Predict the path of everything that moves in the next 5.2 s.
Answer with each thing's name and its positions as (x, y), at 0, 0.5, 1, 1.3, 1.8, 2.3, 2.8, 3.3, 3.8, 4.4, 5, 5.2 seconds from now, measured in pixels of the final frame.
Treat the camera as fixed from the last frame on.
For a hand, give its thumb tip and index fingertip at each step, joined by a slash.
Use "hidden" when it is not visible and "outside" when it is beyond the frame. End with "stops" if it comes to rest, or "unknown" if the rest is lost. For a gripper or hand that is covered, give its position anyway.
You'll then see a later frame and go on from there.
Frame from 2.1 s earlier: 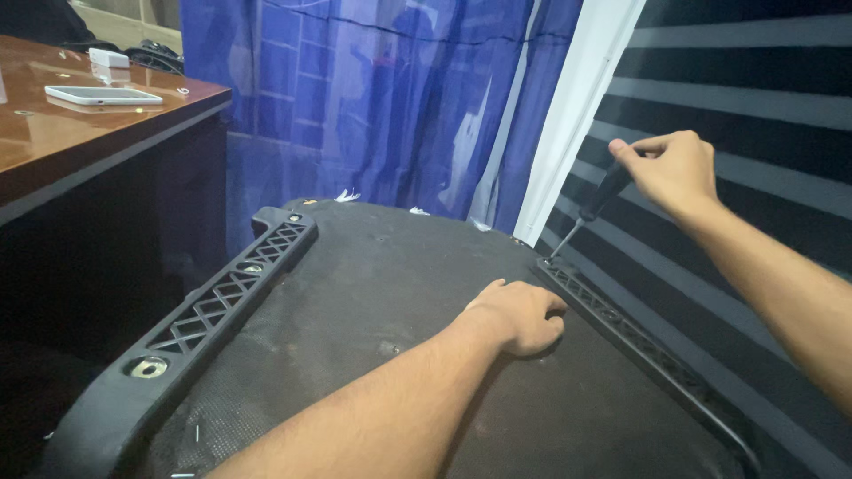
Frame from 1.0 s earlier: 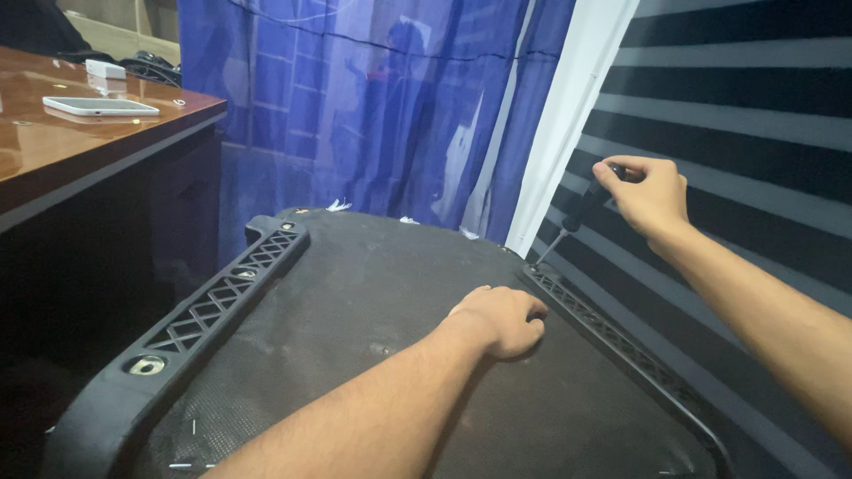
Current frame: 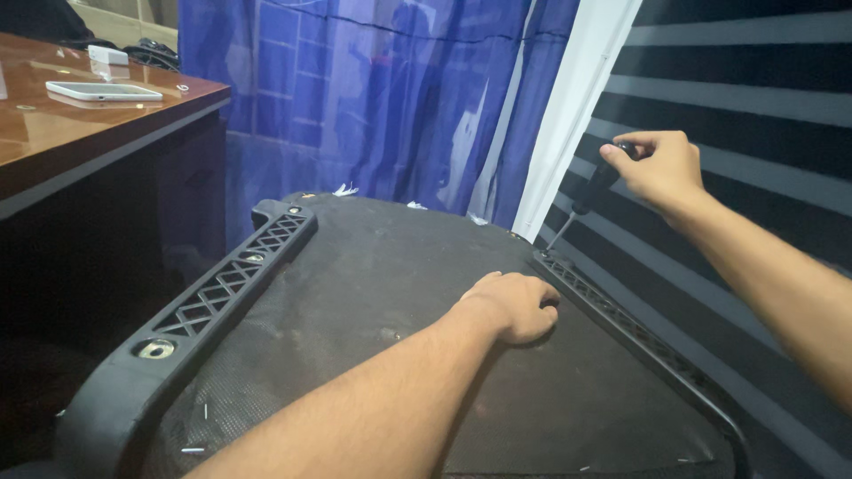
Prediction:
right hand: (605, 153)/(616, 144) (607, 144)/(621, 145) (624, 160)/(624, 142) (613, 144)/(624, 147) (622, 161)/(628, 141) (608, 151)/(617, 153) (617, 156)/(620, 142) (614, 156)/(623, 151) (614, 147)/(618, 144) (626, 161)/(625, 145) stops

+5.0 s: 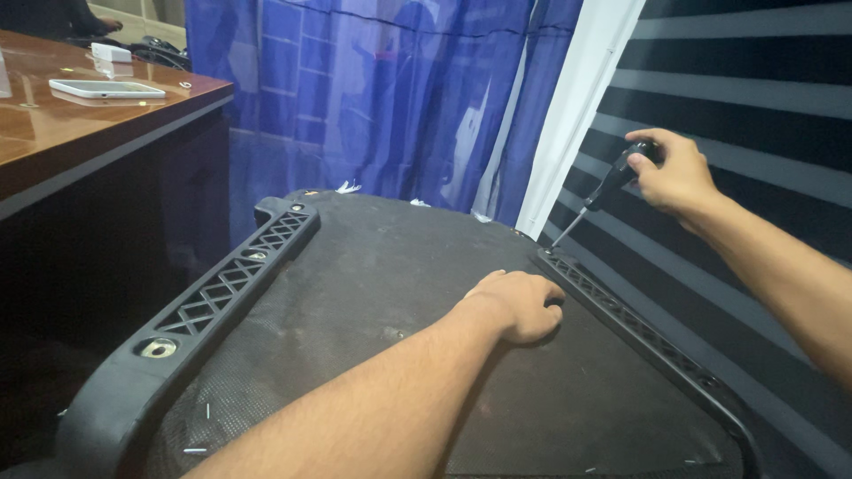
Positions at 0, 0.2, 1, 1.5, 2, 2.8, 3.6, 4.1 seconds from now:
right hand: (632, 160)/(631, 143) (630, 158)/(635, 146) (619, 141)/(628, 140) (618, 150)/(624, 129) (617, 148)/(628, 131) (625, 151)/(629, 136) (622, 146)/(629, 143) (626, 136)/(631, 140)

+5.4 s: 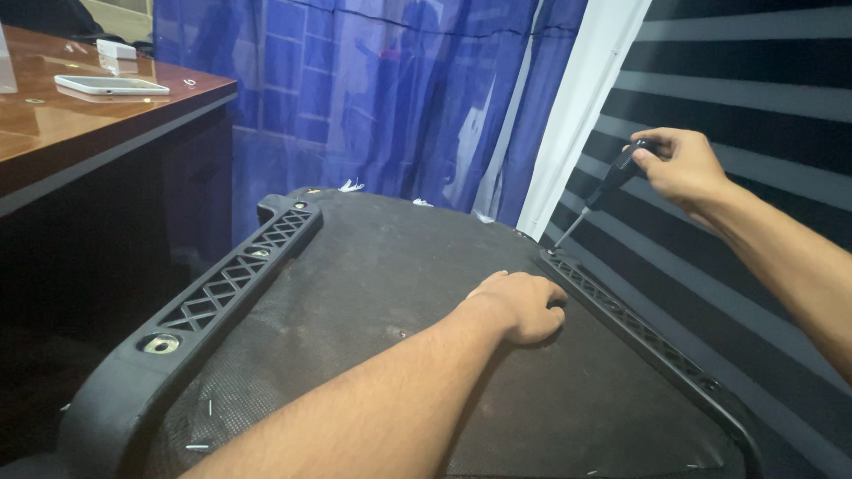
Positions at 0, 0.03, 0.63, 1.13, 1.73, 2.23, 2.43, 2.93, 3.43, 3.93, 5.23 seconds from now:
right hand: (635, 154)/(631, 141) (635, 153)/(629, 141) (626, 152)/(624, 142) (620, 138)/(630, 143) (629, 144)/(633, 145) (623, 148)/(624, 143) (631, 151)/(629, 139) (629, 151)/(636, 148) (630, 135)/(626, 137) (629, 153)/(637, 129) (628, 138)/(636, 148)

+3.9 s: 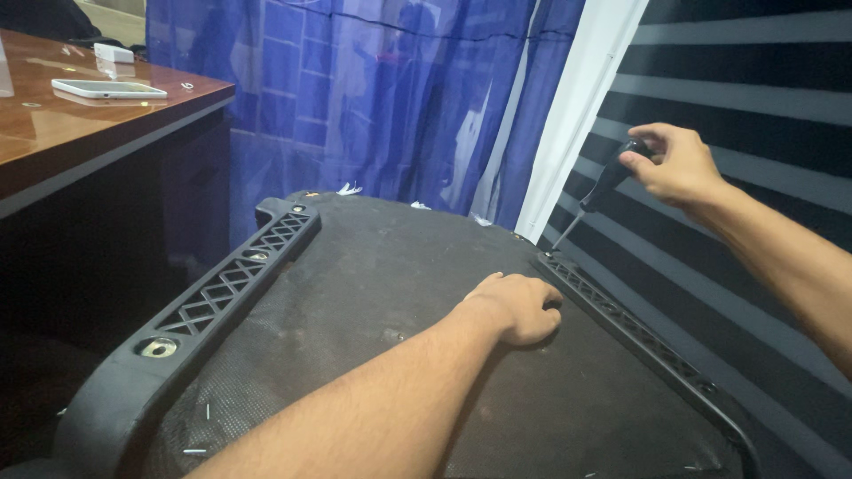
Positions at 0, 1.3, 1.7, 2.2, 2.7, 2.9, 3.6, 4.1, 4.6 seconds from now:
right hand: (625, 158)/(632, 134) (623, 142)/(631, 152) (613, 156)/(637, 150) (622, 154)/(620, 146) (623, 158)/(629, 154) (613, 151)/(613, 129) (619, 151)/(623, 142) (616, 138)/(630, 147) (617, 152)/(611, 138)

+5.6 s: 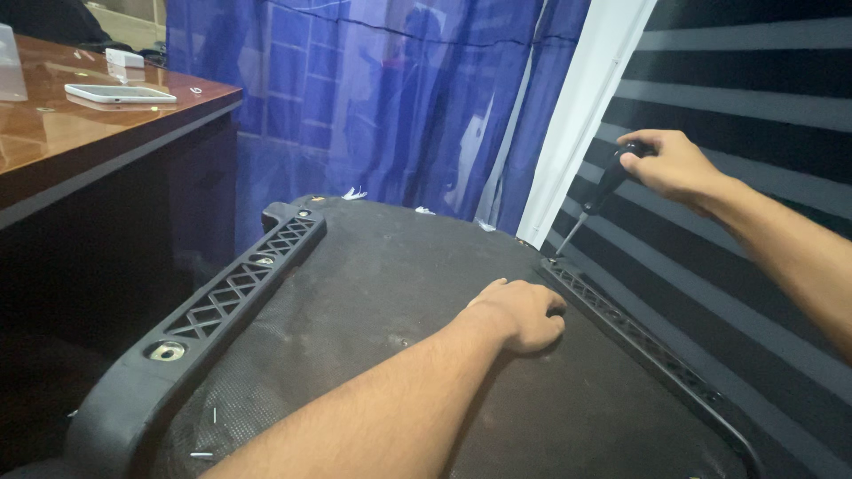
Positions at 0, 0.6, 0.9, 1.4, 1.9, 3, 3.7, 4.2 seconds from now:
right hand: (624, 164)/(625, 145) (624, 158)/(639, 142) (630, 160)/(630, 155) (617, 157)/(618, 151) (617, 143)/(626, 150) (610, 157)/(618, 148) (618, 160)/(630, 157) (611, 153)/(615, 144)

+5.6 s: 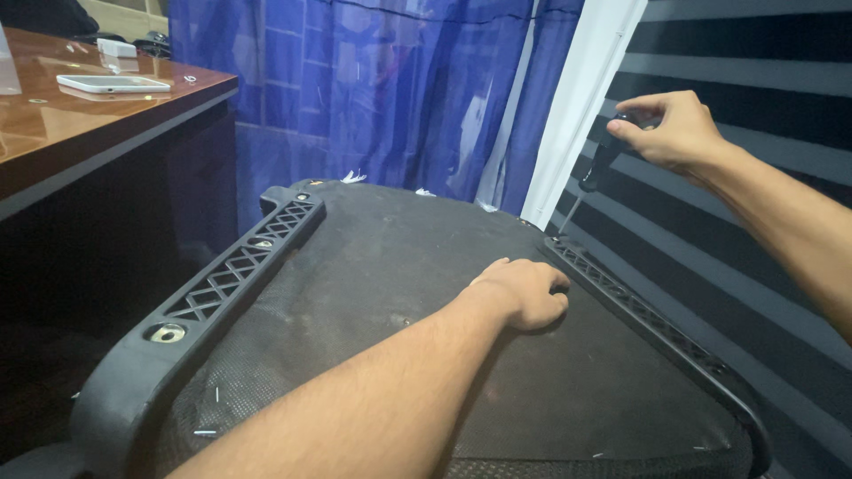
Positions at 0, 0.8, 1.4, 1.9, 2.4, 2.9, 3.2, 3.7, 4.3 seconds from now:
right hand: (614, 129)/(623, 112) (627, 130)/(631, 126) (621, 111)/(635, 121) (631, 135)/(630, 121) (620, 123)/(628, 120) (620, 132)/(616, 118) (613, 118)/(626, 119) (627, 134)/(618, 118) (624, 131)/(636, 112)

